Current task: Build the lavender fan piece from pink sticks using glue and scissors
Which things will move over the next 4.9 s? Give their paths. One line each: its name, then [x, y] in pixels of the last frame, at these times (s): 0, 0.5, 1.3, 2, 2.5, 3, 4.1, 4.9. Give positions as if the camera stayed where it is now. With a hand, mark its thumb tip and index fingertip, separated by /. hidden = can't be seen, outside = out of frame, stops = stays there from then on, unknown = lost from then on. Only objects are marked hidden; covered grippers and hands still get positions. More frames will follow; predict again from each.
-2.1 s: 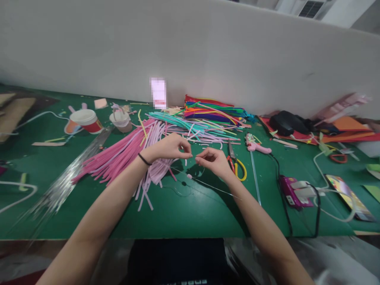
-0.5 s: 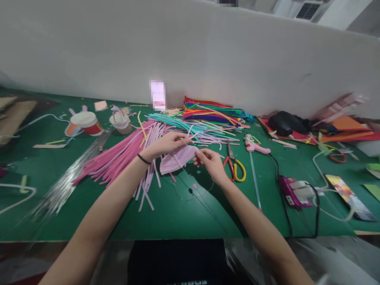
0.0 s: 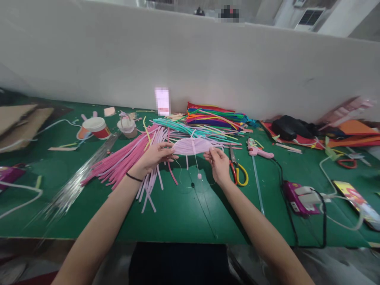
lavender pipe-cleaner fan piece: [192, 146] [190, 149] [191, 148] [185, 156] [184, 159] [181, 165] [177, 174] [193, 148]
left hand: [177, 151]/[175, 148] [183, 157]/[182, 152] [183, 157]/[182, 154] [185, 161]/[186, 153] [182, 158]/[185, 158] [186, 175]/[188, 169] [188, 182]/[187, 181] [177, 155]/[177, 144]
right hand: [211, 149]/[210, 151] [208, 150]/[208, 152] [198, 158]/[195, 159] [192, 163]/[190, 166] [191, 165]/[189, 168] [186, 171]/[185, 174] [193, 162]/[191, 165] [211, 148]/[210, 149]

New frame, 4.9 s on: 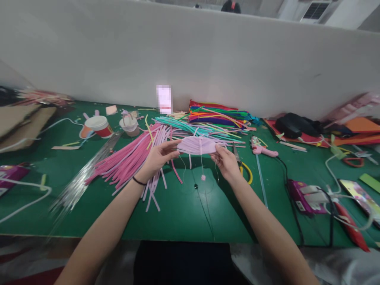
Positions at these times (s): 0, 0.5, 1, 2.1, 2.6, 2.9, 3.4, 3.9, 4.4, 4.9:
lavender pipe-cleaner fan piece: [197, 146] [192, 147] [191, 148] [188, 149] [189, 148] [189, 149] [189, 150] [187, 149] [209, 145] [207, 152]
left hand: [181, 153]/[180, 142] [175, 146]/[176, 141] [176, 149]/[178, 152] [179, 153]/[178, 151] [178, 150]/[177, 151] [180, 154]/[180, 154] [183, 154]/[182, 154] [180, 153]/[179, 155] [188, 155]/[190, 143] [190, 153]/[187, 159]
right hand: [215, 146]/[214, 148] [210, 149]/[208, 152] [208, 150]/[207, 153] [205, 152]/[205, 154] [205, 152]/[204, 154] [206, 152]/[205, 154] [206, 152]/[205, 154] [203, 153]/[203, 156] [205, 150]/[199, 152] [191, 163]/[189, 160]

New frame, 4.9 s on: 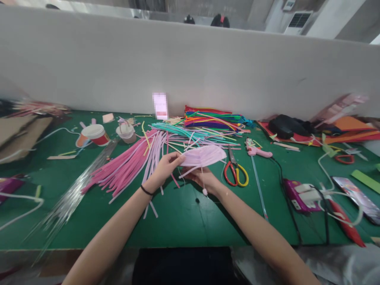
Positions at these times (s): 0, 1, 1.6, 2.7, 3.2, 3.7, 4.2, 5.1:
lavender pipe-cleaner fan piece: [202, 156] [194, 160] [193, 155] [176, 148] [166, 144] [161, 144] [165, 147] [165, 147]
pink hot glue gun: [255, 150] [255, 150] [255, 150] [255, 149] [257, 139] [234, 142] [217, 159] [212, 163]
left hand: [186, 158]/[184, 164] [179, 160]/[176, 164] [178, 159]/[175, 163] [178, 149]/[182, 159] [173, 149]/[176, 154] [176, 154]/[176, 150] [182, 158]/[180, 159] [182, 156]/[179, 158]
right hand: [187, 168]/[186, 164] [204, 157]/[202, 152] [197, 147]/[198, 146] [263, 153]/[259, 147] [255, 146]/[257, 139] [224, 151]/[222, 145] [208, 163]/[211, 167] [202, 168]/[203, 166]

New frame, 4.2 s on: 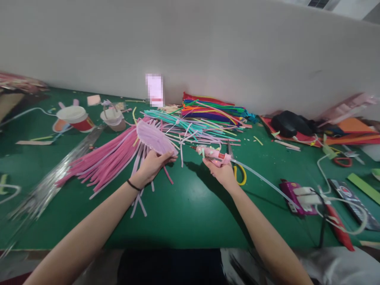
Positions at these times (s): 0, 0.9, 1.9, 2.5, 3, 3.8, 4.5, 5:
pink hot glue gun: [214, 155] [208, 160] [206, 161] stops
right hand: [204, 159]/[207, 164] [197, 165]/[199, 162] [199, 166]/[201, 169] stops

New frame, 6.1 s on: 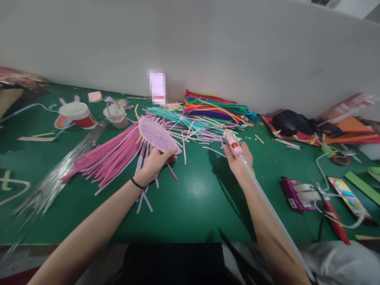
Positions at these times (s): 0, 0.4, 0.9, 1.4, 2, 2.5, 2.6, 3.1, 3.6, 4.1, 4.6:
lavender pipe-cleaner fan piece: [159, 136] [157, 135] [160, 137] [163, 139] [165, 139] [165, 139] [165, 139] [167, 140] [167, 140] [168, 139] [163, 142]
pink hot glue gun: [233, 144] [249, 154] [251, 156] stops
left hand: [178, 149]/[175, 149] [179, 150]/[176, 152] [182, 154]/[180, 159] [184, 156]/[181, 159] [185, 156]/[181, 159] [184, 156]/[181, 159] [184, 156]/[182, 159] [185, 157]/[183, 161] [186, 158]/[183, 161] [186, 158]/[183, 161] [184, 157]/[179, 156]
right hand: [225, 147]/[230, 146] [250, 155]/[260, 149] [200, 147]/[198, 147] [195, 151]/[194, 152] [191, 156]/[191, 157] [190, 159]/[190, 158] [190, 159]/[191, 159] [191, 160]/[193, 161] [190, 162]/[193, 162] [190, 162]/[192, 163] [199, 151]/[196, 151]

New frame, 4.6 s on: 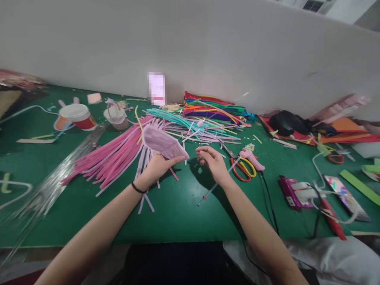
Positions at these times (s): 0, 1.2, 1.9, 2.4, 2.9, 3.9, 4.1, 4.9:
lavender pipe-cleaner fan piece: [164, 142] [168, 173] [168, 176] [169, 177] [170, 177] [168, 179] [168, 178] [171, 171]
left hand: [185, 157]/[180, 156] [180, 160]/[180, 162] [182, 161]/[182, 161] [183, 162]/[182, 163] [184, 163]/[183, 164] [184, 164]/[182, 165] [184, 163]/[181, 164] [167, 139]/[177, 149]
right hand: [199, 151]/[197, 151] [188, 162]/[188, 162] [190, 164]/[193, 166] [190, 165]/[192, 167] [189, 163]/[192, 167] [189, 161]/[191, 160] [189, 166]/[192, 161] [197, 152]/[192, 162]

